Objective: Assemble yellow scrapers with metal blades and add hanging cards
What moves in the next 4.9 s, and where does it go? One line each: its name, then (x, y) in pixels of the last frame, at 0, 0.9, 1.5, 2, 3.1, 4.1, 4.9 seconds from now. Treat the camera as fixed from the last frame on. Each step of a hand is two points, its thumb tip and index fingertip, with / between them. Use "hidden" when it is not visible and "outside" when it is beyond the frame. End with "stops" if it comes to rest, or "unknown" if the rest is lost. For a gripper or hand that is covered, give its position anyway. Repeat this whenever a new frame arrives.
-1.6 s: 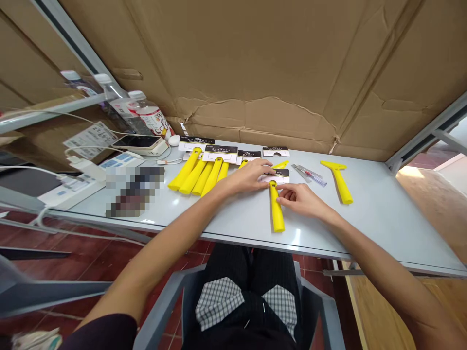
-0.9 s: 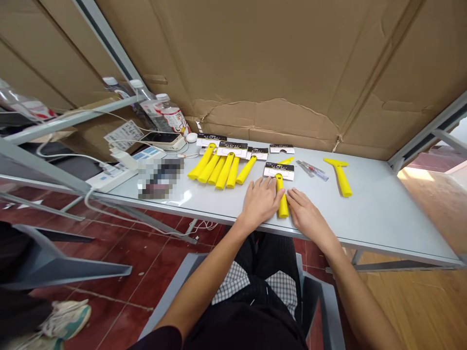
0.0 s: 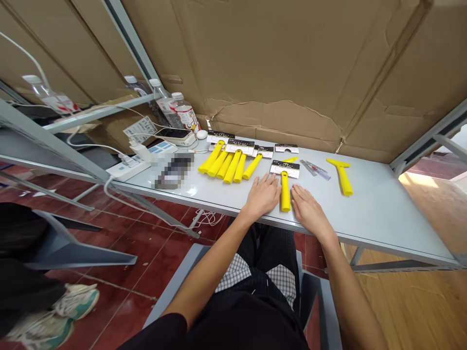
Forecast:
yellow scraper with hanging card: (285, 187) (249, 144) (234, 147) (228, 157) stops
yellow scraper handle: (343, 178) (343, 178) (343, 178) (348, 189) (287, 183) stops
left hand: (280, 186)/(280, 182) (249, 152)/(249, 148) (241, 150)/(235, 147) (278, 170)/(278, 168) (283, 167)/(286, 169) (285, 170)/(283, 168) (284, 172)/(283, 168)
right hand: (293, 201)/(288, 190) (300, 191)/(296, 185) (321, 183)/(318, 179) (346, 184)/(350, 177) (321, 169)/(318, 167) (321, 172)/(319, 173) (320, 170)/(319, 171)

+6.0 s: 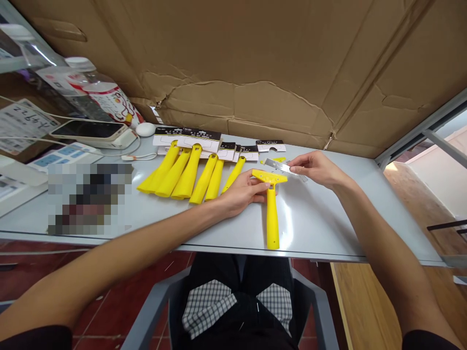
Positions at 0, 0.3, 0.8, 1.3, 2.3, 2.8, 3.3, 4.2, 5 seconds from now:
metal scraper blade: (278, 165) (271, 169) (266, 172) (265, 173) (268, 168) (265, 173) (267, 171) (276, 173) (273, 174)
left hand: (273, 184)/(270, 177) (273, 185)/(269, 176) (273, 186)/(270, 177) (273, 184)/(270, 177) (273, 183)/(269, 178) (274, 183)/(273, 178) (262, 171)/(266, 174) (265, 171)/(267, 177) (267, 178)/(269, 179)
right hand: (287, 170)/(285, 170) (279, 173)/(278, 173) (277, 174)/(275, 175) (281, 172)/(276, 175) (279, 169)/(276, 170) (272, 174)/(274, 174) (274, 174)/(276, 173) (300, 160)/(297, 162) (294, 165)/(286, 162)

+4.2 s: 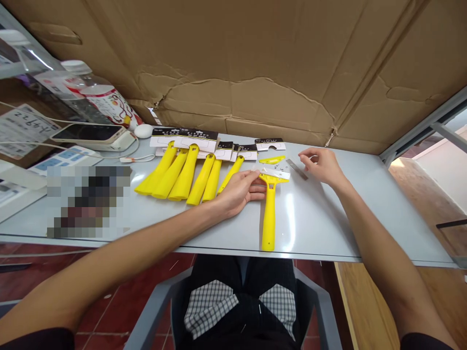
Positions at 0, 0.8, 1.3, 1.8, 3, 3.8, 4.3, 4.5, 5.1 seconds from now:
metal scraper blade: (275, 172) (272, 173) (273, 174) (272, 174) (271, 173) (267, 172) stops
yellow blade clamp plate: (272, 159) (272, 159) (269, 161) (267, 158) (286, 156) (270, 164) (268, 171) (267, 172) (265, 176)
right hand: (300, 158)/(297, 160) (294, 163)/(286, 161) (277, 160)/(272, 159) (274, 159)/(271, 162) (294, 153)/(297, 149) (286, 163)/(288, 167) (282, 167)/(284, 172) (281, 168)/(283, 173) (277, 174)/(283, 173)

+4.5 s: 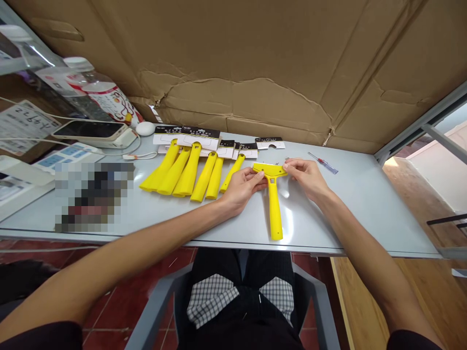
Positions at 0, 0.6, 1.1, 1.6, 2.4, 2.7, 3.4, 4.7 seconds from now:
yellow scraper handle: (274, 203) (273, 205) (272, 205) (271, 195) (276, 192) (286, 191) (290, 191) (280, 191)
yellow blade clamp plate: (269, 169) (268, 173) (268, 172) (280, 166) (286, 167) (293, 168) (297, 168) (290, 167)
left hand: (268, 171)/(264, 175) (265, 174)/(264, 174) (267, 173)/(263, 174) (279, 183)/(266, 159) (265, 166)/(266, 157) (264, 169)/(268, 168) unknown
right hand: (281, 166)/(283, 171) (278, 172)/(283, 171) (276, 172)/(275, 170) (282, 166)/(285, 164) (286, 166)/(289, 164) (293, 167)/(296, 164) (296, 166)/(298, 164) (292, 167)/(292, 164)

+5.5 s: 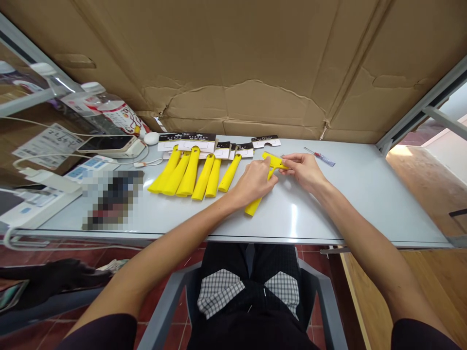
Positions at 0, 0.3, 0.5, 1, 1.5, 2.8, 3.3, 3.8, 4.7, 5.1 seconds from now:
yellow scraper handle: (263, 187) (260, 185) (257, 182) (249, 188) (242, 189) (242, 190) stops
yellow blade clamp plate: (274, 160) (273, 159) (270, 157) (268, 158) (256, 160) (253, 160) stops
tiny metal screw: (269, 158) (267, 157) (267, 156) (265, 154) (250, 158) stops
tiny metal screw: hidden hidden hidden hidden hidden (278, 163) (270, 159) (265, 163) stops
left hand: (274, 175)/(272, 171) (270, 173)/(271, 168) (266, 172)/(268, 160) (270, 175)/(267, 172) (257, 174)/(253, 174) (257, 175)/(252, 176) (257, 175)/(253, 177) stops
right hand: (278, 161)/(282, 159) (277, 159)/(280, 159) (274, 157)/(277, 158) (300, 150)/(299, 153) (290, 161)/(285, 162) (281, 164)/(278, 167) (270, 160)/(271, 162) (264, 163)/(265, 164) stops

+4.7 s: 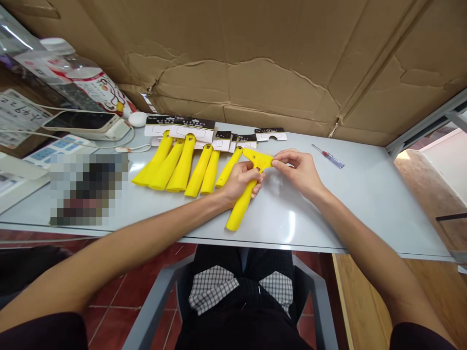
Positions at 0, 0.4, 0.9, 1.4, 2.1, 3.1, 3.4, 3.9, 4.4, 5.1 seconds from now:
small clear and red screwdriver: (330, 157) (330, 157) (330, 157) (330, 157) (330, 157) (324, 155) (309, 160) (300, 165) (300, 163) (289, 160)
right hand: (271, 163)/(272, 163) (271, 162)/(272, 163) (272, 161)/(272, 165) (272, 156)/(271, 161) (279, 164)/(269, 164) (323, 158)/(322, 156) (305, 162)/(302, 160) (297, 168)/(292, 167) (299, 166)/(292, 164) (290, 161)/(281, 167)

